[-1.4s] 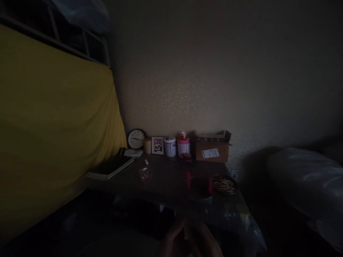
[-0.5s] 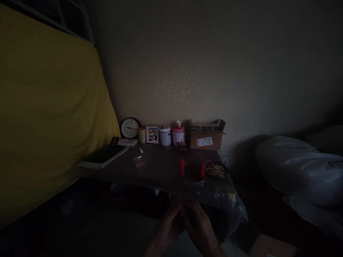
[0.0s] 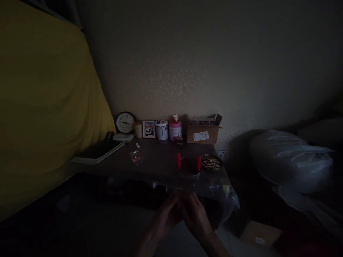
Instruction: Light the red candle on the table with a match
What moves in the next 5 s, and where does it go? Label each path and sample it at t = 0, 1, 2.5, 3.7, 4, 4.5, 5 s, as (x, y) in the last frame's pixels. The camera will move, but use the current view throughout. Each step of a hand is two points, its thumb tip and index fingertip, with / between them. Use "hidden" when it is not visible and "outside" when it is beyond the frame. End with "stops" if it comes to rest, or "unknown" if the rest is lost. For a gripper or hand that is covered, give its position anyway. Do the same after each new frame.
small matchbox: (179, 201) (179, 212) (177, 210) (173, 206) stops
left hand: (177, 196)/(183, 191) (178, 202)/(183, 206) (176, 200)/(183, 197) (171, 194)/(177, 192) (171, 194)/(176, 194) (170, 194)/(174, 196) (169, 193)/(173, 194)
right hand: (183, 204)/(179, 199) (188, 204)/(183, 204) (188, 203)/(183, 205) (184, 199)/(184, 200) (180, 202)/(181, 203) (174, 209)/(176, 213) (172, 210)/(173, 214)

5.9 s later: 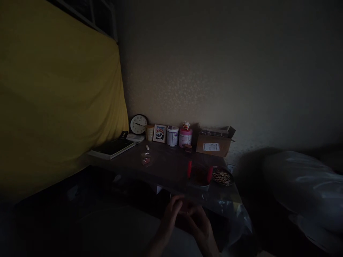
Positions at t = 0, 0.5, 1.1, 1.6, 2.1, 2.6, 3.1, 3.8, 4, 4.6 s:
small matchbox: (183, 207) (185, 209) (188, 211) (188, 210) (187, 208) (187, 209) (187, 208) (191, 200) (191, 204) (188, 210)
left hand: (181, 201)/(183, 197) (184, 203)/(187, 201) (188, 208)/(191, 204) (188, 208)/(191, 201) (187, 206)/(189, 203) (188, 207)/(191, 203) (188, 207)/(190, 203) (191, 198)/(195, 193) (191, 203)/(195, 197) (186, 208)/(190, 204)
right hand: (187, 215)/(188, 218) (201, 206)/(202, 210) (207, 203)/(203, 206) (202, 207)/(200, 209) (198, 210)/(196, 210) (198, 211)/(196, 209) (198, 211)/(195, 208) (207, 207)/(203, 202) (204, 211)/(199, 206) (202, 216)/(197, 211)

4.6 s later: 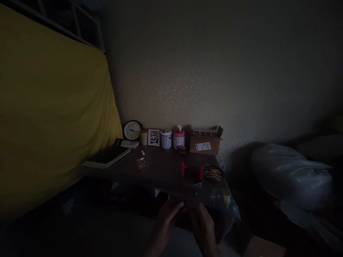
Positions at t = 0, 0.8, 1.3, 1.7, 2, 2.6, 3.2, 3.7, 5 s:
small matchbox: (181, 206) (180, 204) (178, 205) (181, 205) (184, 205) (182, 202) (168, 202) stops
wooden match: (197, 195) (197, 195) (198, 195) (197, 195) (197, 195) (197, 195) (201, 178) (195, 174) (186, 161)
left hand: (179, 204)/(182, 201) (181, 202)/(181, 202) (178, 203)/(178, 203) (180, 202)/(181, 202) (182, 204)/(185, 201) (179, 202)/(180, 200) (168, 200)/(167, 200) stops
right hand: (193, 209)/(188, 206) (198, 209)/(192, 204) (205, 198)/(202, 194) (200, 201)/(199, 200) (195, 205)/(192, 203) (200, 198)/(197, 193) (207, 181)/(204, 183) (200, 176)/(199, 178) (190, 163)/(190, 165)

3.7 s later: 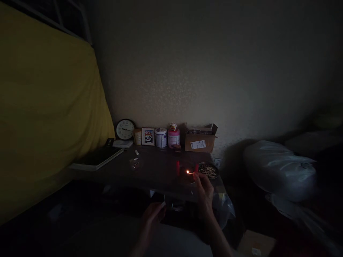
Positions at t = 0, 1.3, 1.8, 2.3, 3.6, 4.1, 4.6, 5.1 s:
wooden match: (190, 173) (181, 160) (180, 160) (179, 160) (181, 161) (199, 169) (217, 178) (211, 166)
right hand: (196, 175)/(194, 177) (185, 162)/(185, 164) (184, 161)/(183, 163) (183, 161)/(183, 163) (184, 161)/(183, 164) (194, 183)/(196, 187) (220, 180)/(219, 181) (212, 168)/(211, 168)

